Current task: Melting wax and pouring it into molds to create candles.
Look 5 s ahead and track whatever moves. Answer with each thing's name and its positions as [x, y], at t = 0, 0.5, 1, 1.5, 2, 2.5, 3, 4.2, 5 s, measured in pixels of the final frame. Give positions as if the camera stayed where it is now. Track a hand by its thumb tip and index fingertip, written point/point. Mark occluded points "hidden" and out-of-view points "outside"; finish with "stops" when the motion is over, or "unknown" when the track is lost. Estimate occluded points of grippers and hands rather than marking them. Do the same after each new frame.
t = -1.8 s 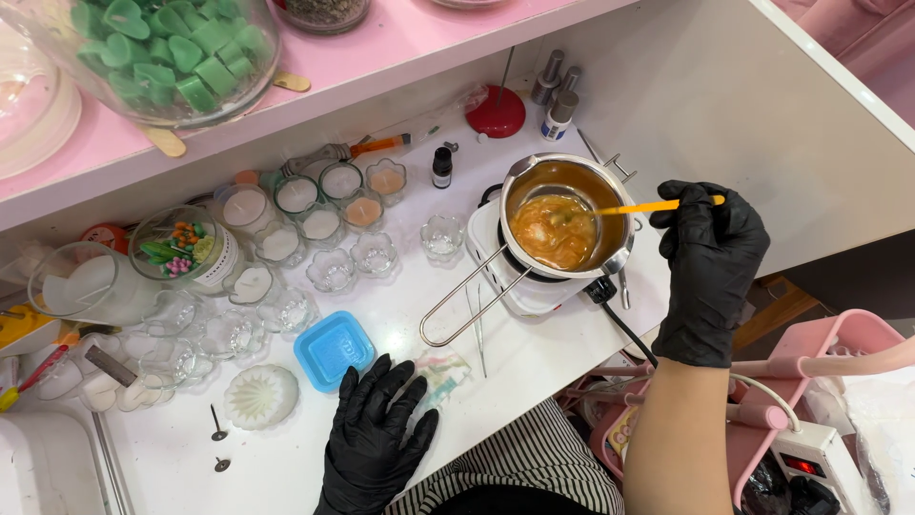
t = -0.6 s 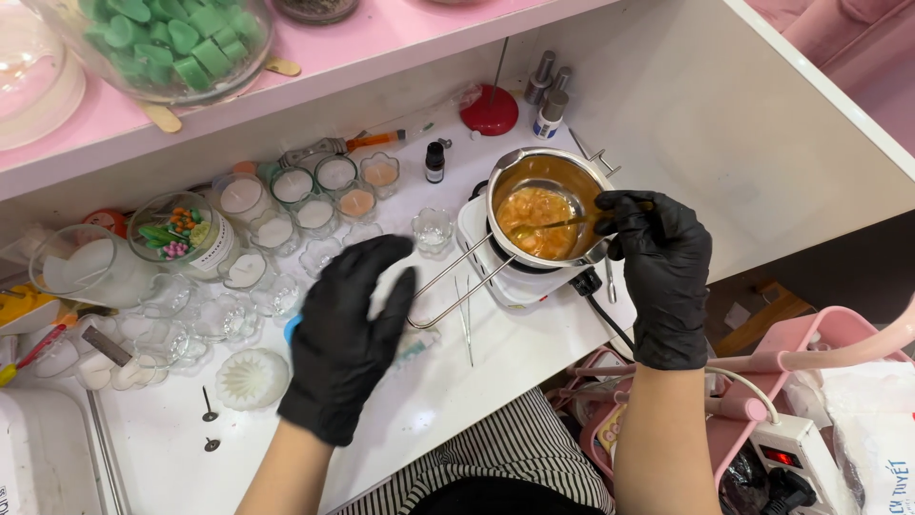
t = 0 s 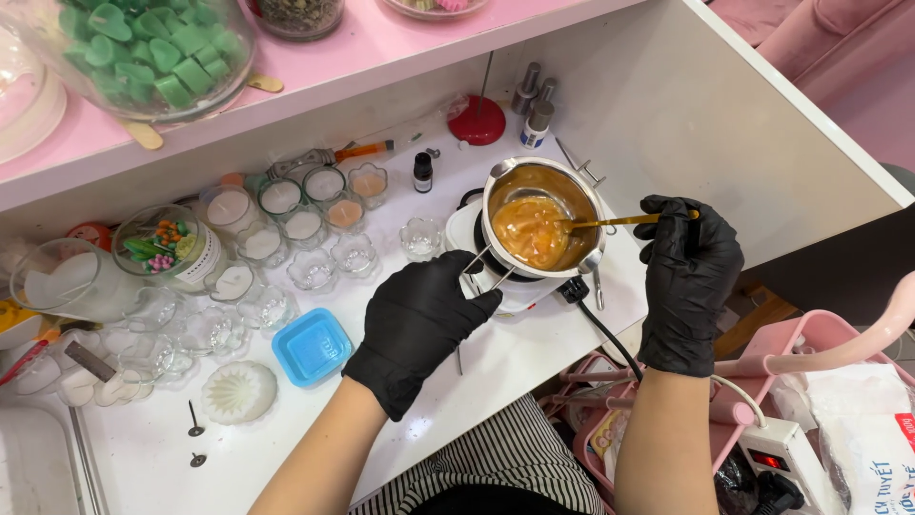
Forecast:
gold stirring spoon: [625, 220] [613, 238] [596, 219] [617, 228] [580, 232] [572, 224] [583, 231] [568, 227] [568, 227]
left hand: [496, 299]/[477, 266] [510, 308]/[494, 273] [505, 311]/[485, 273] [502, 306]/[481, 271] [496, 306]/[476, 267] [364, 286]/[368, 261] [283, 339]/[280, 325] [309, 334]/[310, 322] [204, 507]/[138, 496]
right hand: [672, 203]/[656, 204] [658, 219]/[637, 222] [660, 202]/[636, 204] [660, 208]/[647, 208] [634, 212]/[616, 211] [621, 221]/[606, 209] [645, 226]/[636, 213] [582, 296]/[595, 282] [583, 276]/[619, 266]

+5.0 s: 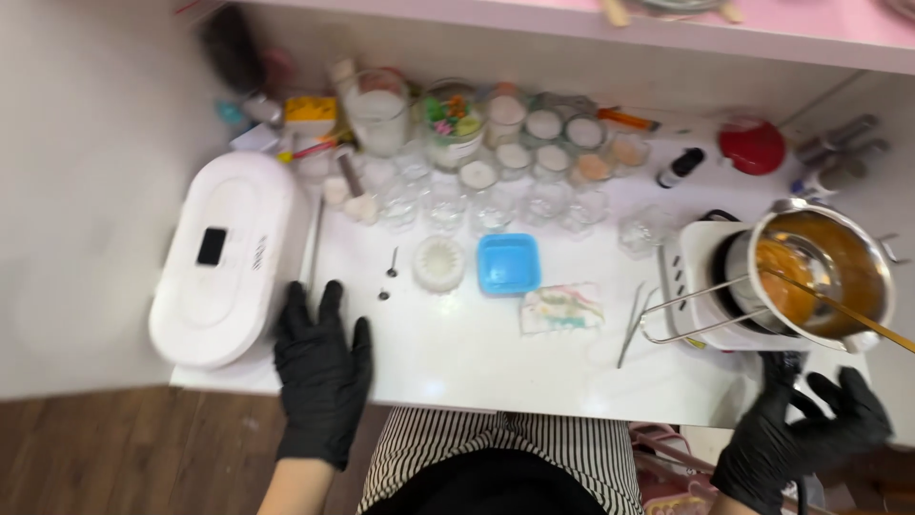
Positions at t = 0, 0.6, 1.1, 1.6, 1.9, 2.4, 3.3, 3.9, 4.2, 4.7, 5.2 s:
digital probe thermometer: [309, 269] [377, 353] [592, 261] [690, 260] [716, 256] [713, 268] outside outside outside outside outside
left hand: [361, 324]/[331, 285] [378, 316]/[386, 261] [596, 310]/[573, 190] [715, 284]/[738, 208] [719, 268]/[736, 213] [730, 273]/[744, 210] [552, 179]/[545, 134] [525, 174]/[527, 149] [527, 175]/[528, 149] [522, 177]/[526, 155] [524, 177]/[526, 157]
right hand: [779, 361]/[838, 377] [895, 392]/[877, 383] [621, 377]/[685, 343] [773, 348]/[803, 303] [853, 326]/[853, 272] [803, 297]/[824, 247] outside outside outside outside outside

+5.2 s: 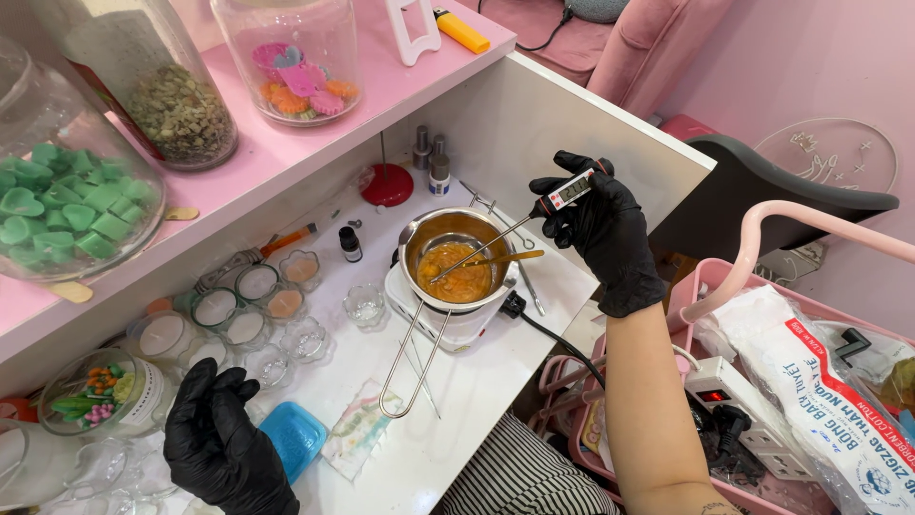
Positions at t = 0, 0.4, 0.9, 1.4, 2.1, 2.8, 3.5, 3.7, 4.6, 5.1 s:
left hand: [221, 390]/[209, 372] [221, 387]/[208, 369] [223, 390]/[211, 368] [225, 388]/[213, 366] [228, 388]/[215, 366] [230, 388]/[218, 364] [233, 388]/[220, 365] [235, 387]/[225, 363] [236, 389]/[231, 364] [305, 370]/[304, 345]

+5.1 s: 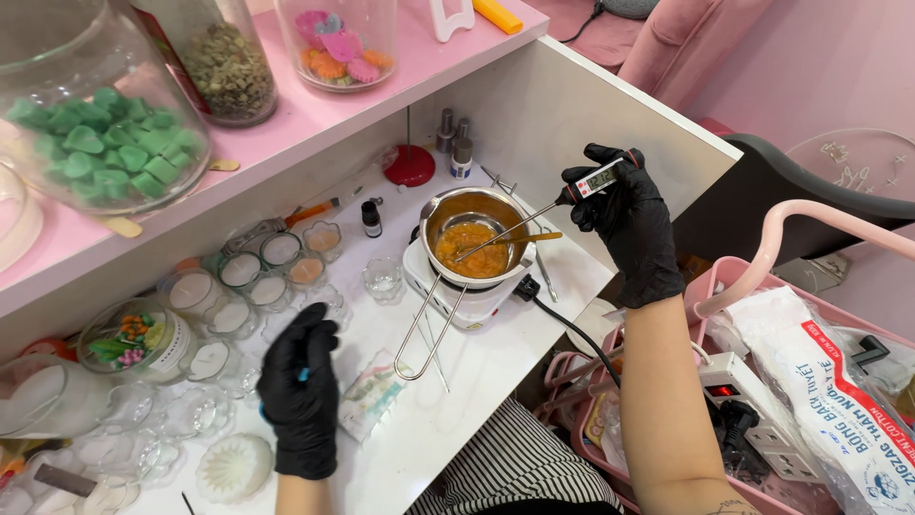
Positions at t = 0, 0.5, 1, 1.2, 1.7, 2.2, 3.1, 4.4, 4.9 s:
steel melting pot with wire handle: [476, 237] [479, 240] [493, 245] stops
gold stirring spoon: [509, 240] [512, 242] [516, 257] [514, 258] [516, 260] [519, 260] stops
digital probe thermometer: [553, 205] [570, 214] [606, 236] [608, 242] [614, 249] [613, 249] [607, 248] stops
left hand: [322, 334]/[323, 310] [451, 339]/[470, 327] [477, 356]/[489, 344] [478, 361]/[488, 346] [483, 366]/[491, 349] stops
right hand: [625, 162]/[590, 149] [646, 172]/[614, 159] [689, 206]/[659, 188] [690, 216]/[660, 198] [697, 221]/[663, 200] [698, 222]/[664, 202] [689, 223]/[657, 203] stops

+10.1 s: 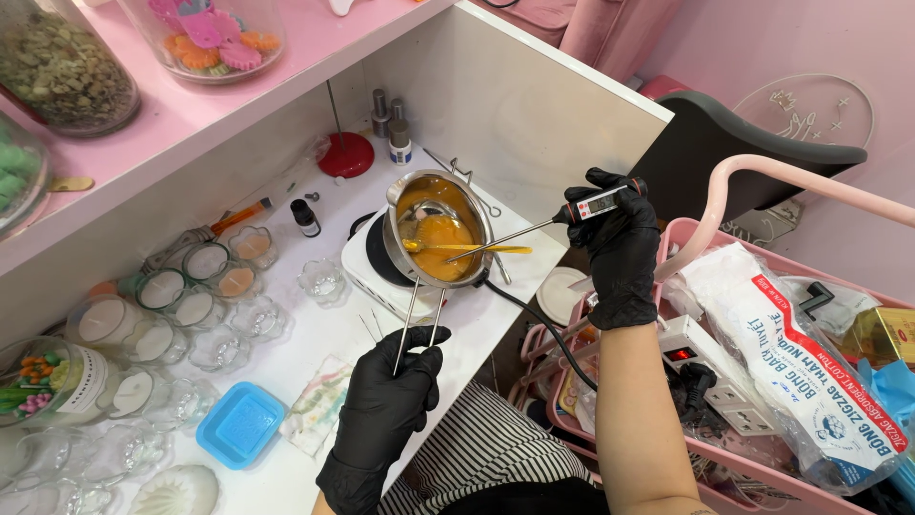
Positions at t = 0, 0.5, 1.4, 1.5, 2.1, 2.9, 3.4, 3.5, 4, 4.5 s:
right hand: [628, 189]/[593, 176] [628, 190]/[593, 175] [630, 191]/[596, 175] [632, 192]/[597, 176] [635, 204]/[603, 188] [635, 211]/[607, 195] stops

